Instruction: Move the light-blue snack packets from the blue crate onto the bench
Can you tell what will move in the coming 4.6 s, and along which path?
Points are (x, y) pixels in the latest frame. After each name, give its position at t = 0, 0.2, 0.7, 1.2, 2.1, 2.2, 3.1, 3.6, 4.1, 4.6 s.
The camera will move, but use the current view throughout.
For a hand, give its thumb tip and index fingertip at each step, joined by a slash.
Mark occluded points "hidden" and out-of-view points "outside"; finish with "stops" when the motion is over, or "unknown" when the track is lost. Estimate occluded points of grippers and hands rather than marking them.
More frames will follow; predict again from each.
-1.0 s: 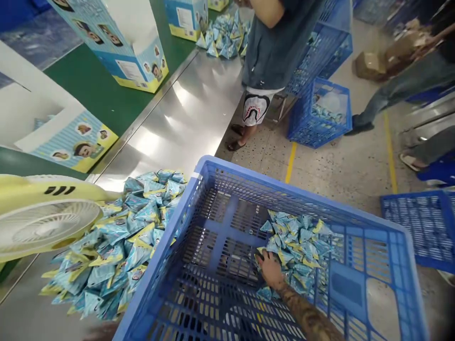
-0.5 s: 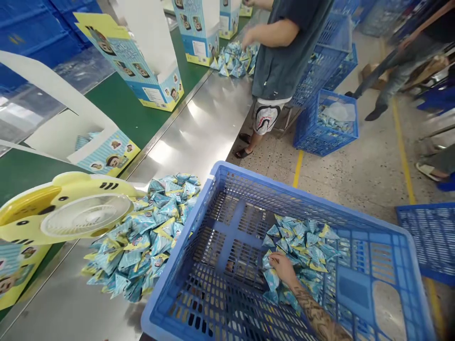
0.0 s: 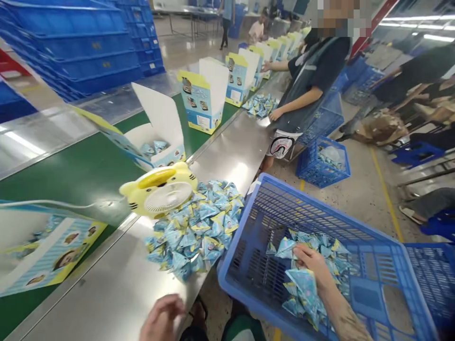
light-blue pyramid snack packet: (286, 248) (223, 267) (189, 284) (185, 228) hidden hidden hidden hidden hidden hidden
light-blue pyramid snack packet: (304, 285) (222, 316) (111, 336) (150, 256) (148, 270) (128, 277) outside hidden hidden hidden
light-blue pyramid snack packet: hidden hidden hidden hidden hidden hidden (84, 298) (139, 246) (36, 268) (87, 195)
left hand: (172, 310)/(177, 301) outside/(218, 282) (107, 340)/(108, 312) (157, 253)/(150, 241) (136, 268)/(134, 267) unknown
right hand: (290, 247)/(287, 248) (233, 274)/(232, 271) (205, 285)/(204, 280) (183, 225)/(183, 227) (232, 252)/(231, 254) (197, 255)/(191, 244) (106, 317)/(121, 295) (158, 259)/(163, 259) (190, 231)/(190, 235) (210, 227)/(209, 232)

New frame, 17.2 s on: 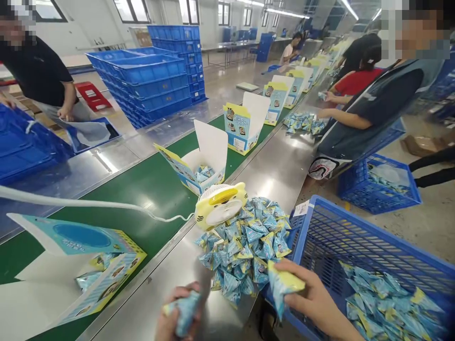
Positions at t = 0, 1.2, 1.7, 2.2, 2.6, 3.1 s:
light-blue pyramid snack packet: hidden (343, 332) (377, 314) (324, 301) (289, 278) (258, 266)
light-blue pyramid snack packet: hidden hidden hidden (237, 291) (205, 285) (212, 267)
right hand: (283, 296)/(272, 270) outside/(344, 325) (372, 313)/(356, 298) (322, 297)/(312, 270) (287, 277)/(283, 260) (260, 264)/(256, 253)

